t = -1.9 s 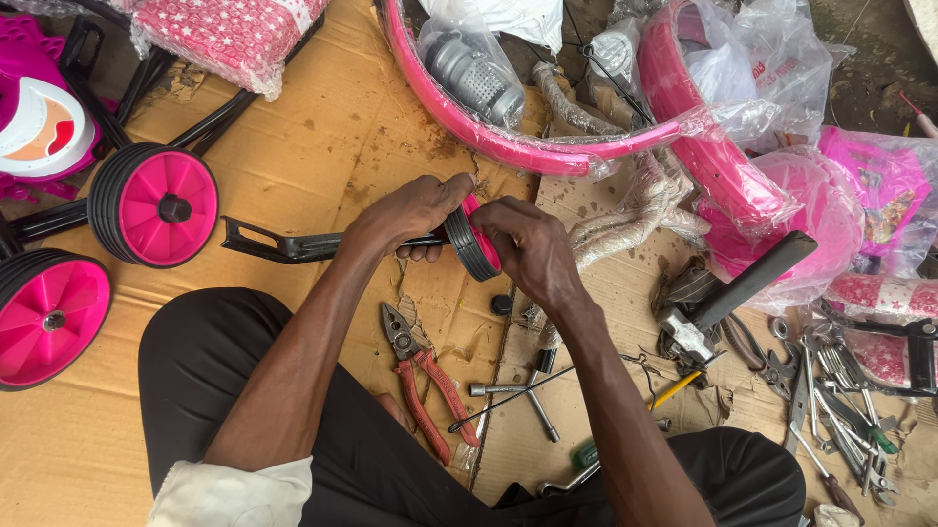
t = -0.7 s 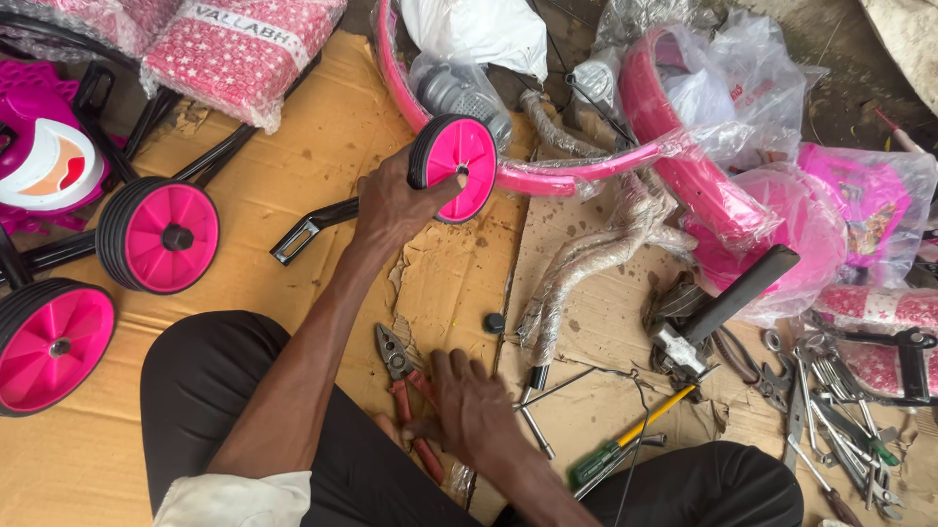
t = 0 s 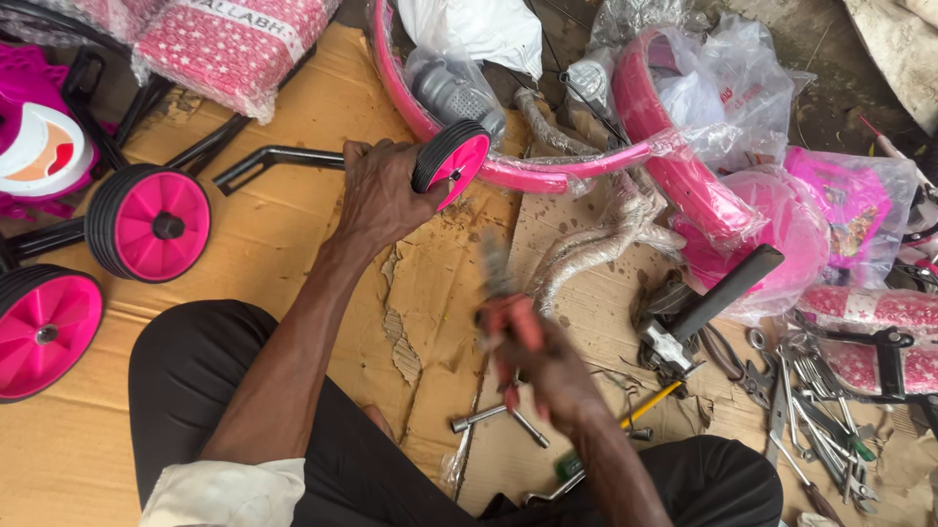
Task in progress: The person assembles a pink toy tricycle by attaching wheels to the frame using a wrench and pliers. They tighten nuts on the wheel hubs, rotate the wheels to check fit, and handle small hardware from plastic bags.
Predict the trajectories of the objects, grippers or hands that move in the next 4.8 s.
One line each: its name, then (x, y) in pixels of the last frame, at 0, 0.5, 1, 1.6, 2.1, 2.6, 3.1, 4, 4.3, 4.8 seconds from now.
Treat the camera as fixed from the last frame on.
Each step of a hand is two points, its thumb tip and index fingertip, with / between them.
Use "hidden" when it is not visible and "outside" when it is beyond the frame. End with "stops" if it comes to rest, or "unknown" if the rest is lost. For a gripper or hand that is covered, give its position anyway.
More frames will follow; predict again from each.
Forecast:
pink training wheel with black bracket: (451, 164) (458, 174) (460, 173) (463, 181) (464, 196) (466, 178) (469, 178) (463, 138) (469, 163) (475, 153)
red-handled pliers: (507, 312) (578, 241) (514, 228) (513, 232) (511, 239) (523, 229) (519, 237) (496, 246) (507, 254) (521, 237)
left hand: (448, 185)/(437, 173) (451, 193)/(435, 188) (455, 195)/(435, 190) (459, 202)/(434, 204) (452, 218)/(427, 221) (460, 202)/(446, 194) (460, 201)/(442, 198) (466, 158)/(451, 117) (473, 154)/(471, 144) (474, 152)/(478, 131)
right hand: (500, 349)/(499, 319) (565, 242)/(570, 207) (509, 258)/(509, 224) (515, 262)/(511, 214) (539, 254)/(516, 221) (512, 254)/(524, 199) (514, 265)/(521, 218) (497, 258)/(482, 250) (523, 260)/(497, 253) (544, 245)/(516, 236)

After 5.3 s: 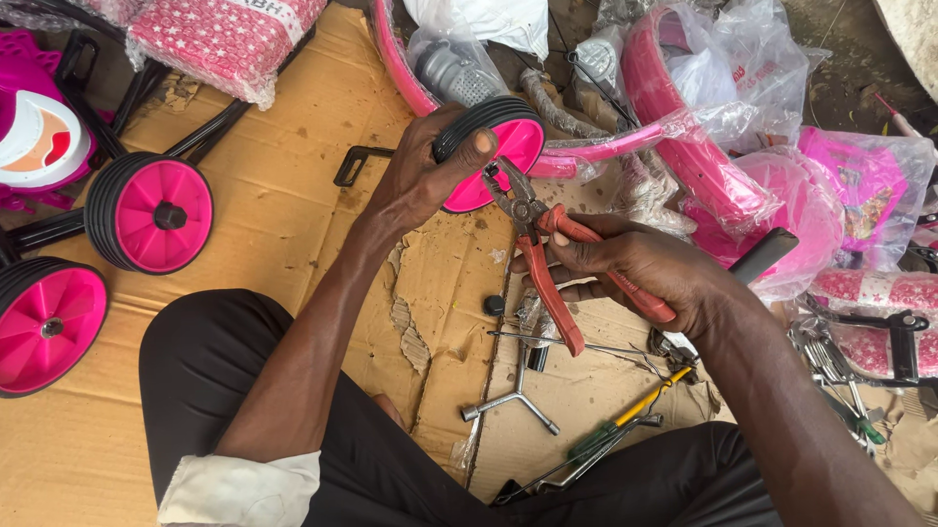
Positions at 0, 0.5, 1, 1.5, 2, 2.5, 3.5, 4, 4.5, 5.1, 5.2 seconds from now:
pink training wheel with black bracket: (491, 154) (490, 155) (476, 141) (487, 153) (504, 171) (495, 156) (477, 125) (499, 138) (493, 129) (492, 179) (490, 181)
red-handled pliers: (539, 230) (535, 234) (516, 239) (533, 232) (539, 244) (522, 230) (432, 300) stops
small black hub cap: (494, 305) (494, 305) (494, 305) (494, 305) (494, 305) (494, 305) (498, 290) (530, 142) (523, 142) (496, 175) (496, 183)
left hand: (490, 140)/(486, 149) (490, 150)/(493, 145) (462, 127)/(469, 128) (468, 120)/(465, 159) (489, 124)/(475, 168) (465, 114)/(477, 162) (429, 69)/(481, 98) (464, 83)/(515, 95) (456, 85)/(497, 97) (490, 116)/(452, 182) (486, 112)/(456, 182)
right hand: (555, 245)/(530, 231) (545, 256)/(526, 241) (539, 248)/(505, 236) (528, 263)/(527, 241) (532, 266)/(536, 269) (550, 282)/(546, 219) (495, 300)/(499, 282) (525, 167)/(535, 122) (522, 169)/(533, 129) (503, 193)/(508, 161) (498, 200)/(503, 168)

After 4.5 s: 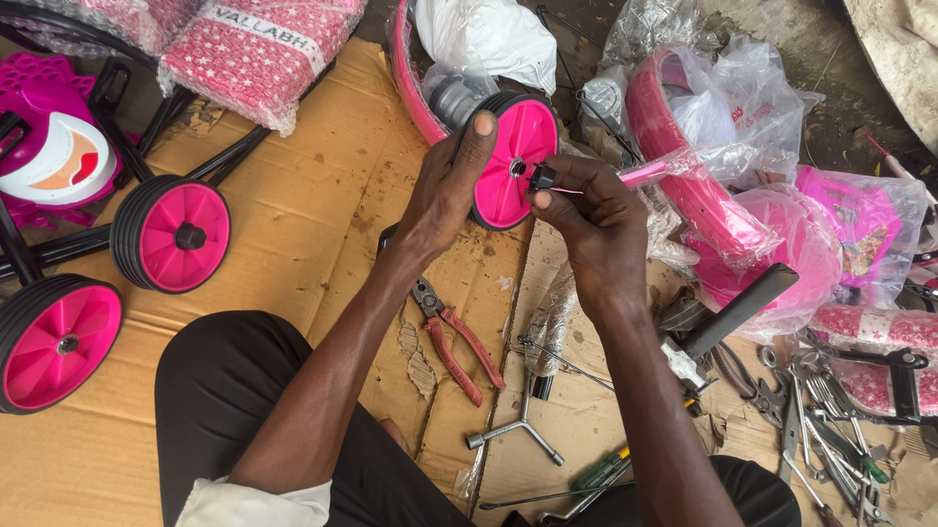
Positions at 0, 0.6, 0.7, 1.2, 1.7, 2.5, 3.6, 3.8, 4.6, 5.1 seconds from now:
pink training wheel with black bracket: (511, 162) (505, 208) (503, 210) (500, 215) (501, 219) (498, 222) stops
small black hub cap: (542, 177) (515, 206) (515, 214) (515, 214) (513, 214) (509, 217) stops
left hand: (481, 124)/(514, 132) (507, 150)/(465, 209) (503, 146)/(469, 209) (500, 149)/(480, 204) (494, 148)/(467, 216) (477, 142)/(469, 210) (480, 141)/(468, 213) (478, 145)/(462, 210) stops
right hand: (537, 200)/(547, 164) (517, 222)/(523, 193) (511, 229)/(518, 198) (518, 226)/(524, 200) (515, 229)/(522, 200) (514, 233)/(517, 201) stops

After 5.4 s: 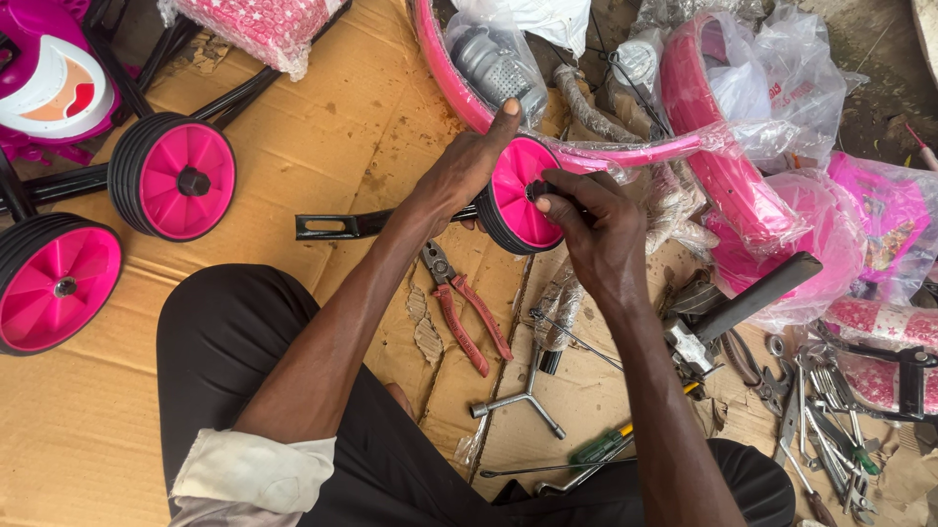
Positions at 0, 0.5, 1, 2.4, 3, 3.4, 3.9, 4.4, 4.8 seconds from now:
pink training wheel with black bracket: (523, 193) (521, 195) (517, 198) (518, 199) (515, 203) (535, 172) (535, 169) (537, 175) (535, 177)
left hand: (510, 109)/(473, 170) (511, 111)/(476, 173) (514, 112)/(476, 174) (512, 117)/(475, 178) (532, 170)/(517, 165) (536, 212)/(533, 176) (544, 211)/(531, 173) (543, 216)/(531, 184) (545, 223)/(525, 194)

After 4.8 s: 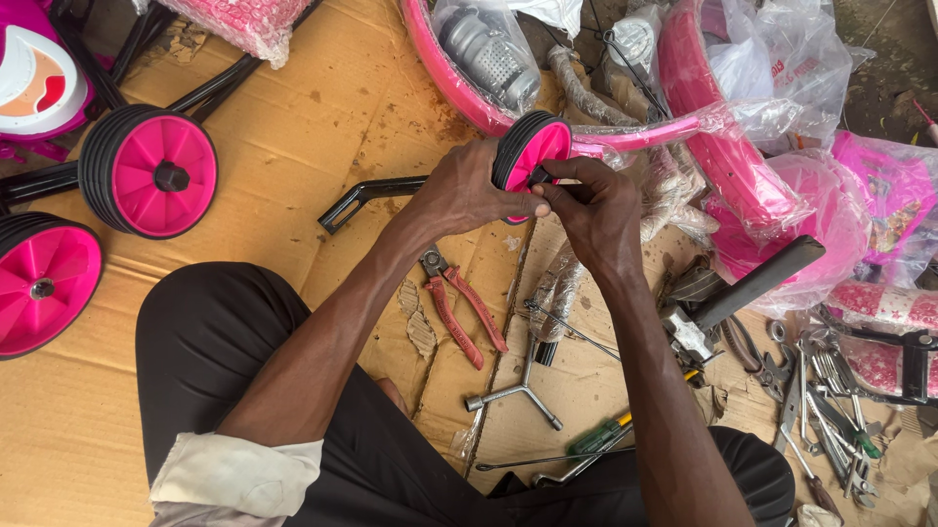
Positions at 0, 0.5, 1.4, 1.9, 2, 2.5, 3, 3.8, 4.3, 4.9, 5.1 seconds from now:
pink training wheel with black bracket: (532, 165) (531, 165) (517, 198) (512, 210) (508, 212) (513, 213) (517, 213) (517, 211) (515, 216) (518, 191) (515, 192)
small black hub cap: (539, 176) (539, 174) hidden hidden hidden hidden hidden hidden hidden (558, 195) (544, 196)
left hand: (543, 214)/(521, 183) (541, 211)/(522, 175) (513, 206)/(495, 188) (503, 218)/(495, 214) (503, 212)/(495, 212) (502, 213)/(498, 215) (503, 216)/(502, 217) (501, 220)/(523, 193) (498, 230)/(497, 211) (506, 202)/(504, 194) (505, 201)/(501, 193)
right hand: (542, 187)/(545, 163) (542, 188)/(548, 164) (535, 193)/(537, 182) (536, 207)/(532, 192) (537, 212)/(530, 196) (534, 222)/(530, 201) (538, 196)/(538, 187) (531, 192)/(545, 175) (529, 206)/(534, 171) (545, 213)/(559, 187) (541, 214)/(544, 184)

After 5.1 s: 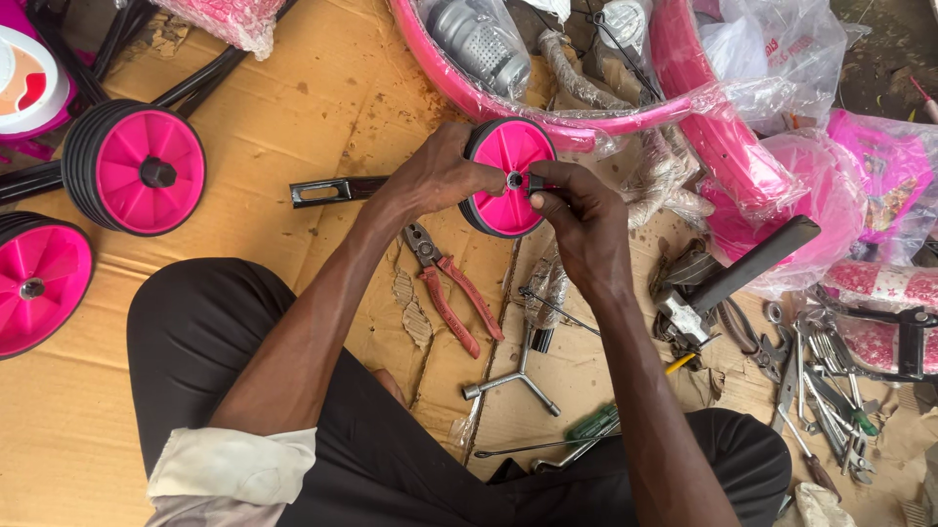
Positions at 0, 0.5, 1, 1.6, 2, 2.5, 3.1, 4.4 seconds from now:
pink training wheel with black bracket: (507, 177) (506, 174) (509, 173) (514, 172) (515, 169) (518, 161) (517, 165) (532, 168)
left hand: (497, 187)/(493, 179) (498, 185)/(493, 176) (498, 184)/(494, 172) (501, 191)/(489, 181) (502, 186)/(482, 172) (505, 183)/(491, 173) (503, 185)/(490, 173) (539, 211)/(532, 147)
right hand: (534, 199)/(537, 169) (533, 191)/(537, 168) (531, 192)/(536, 167) (526, 191)/(533, 168) (527, 188)/(535, 164) (527, 186)/(539, 158) (526, 184)/(536, 157) (537, 194)/(588, 112)

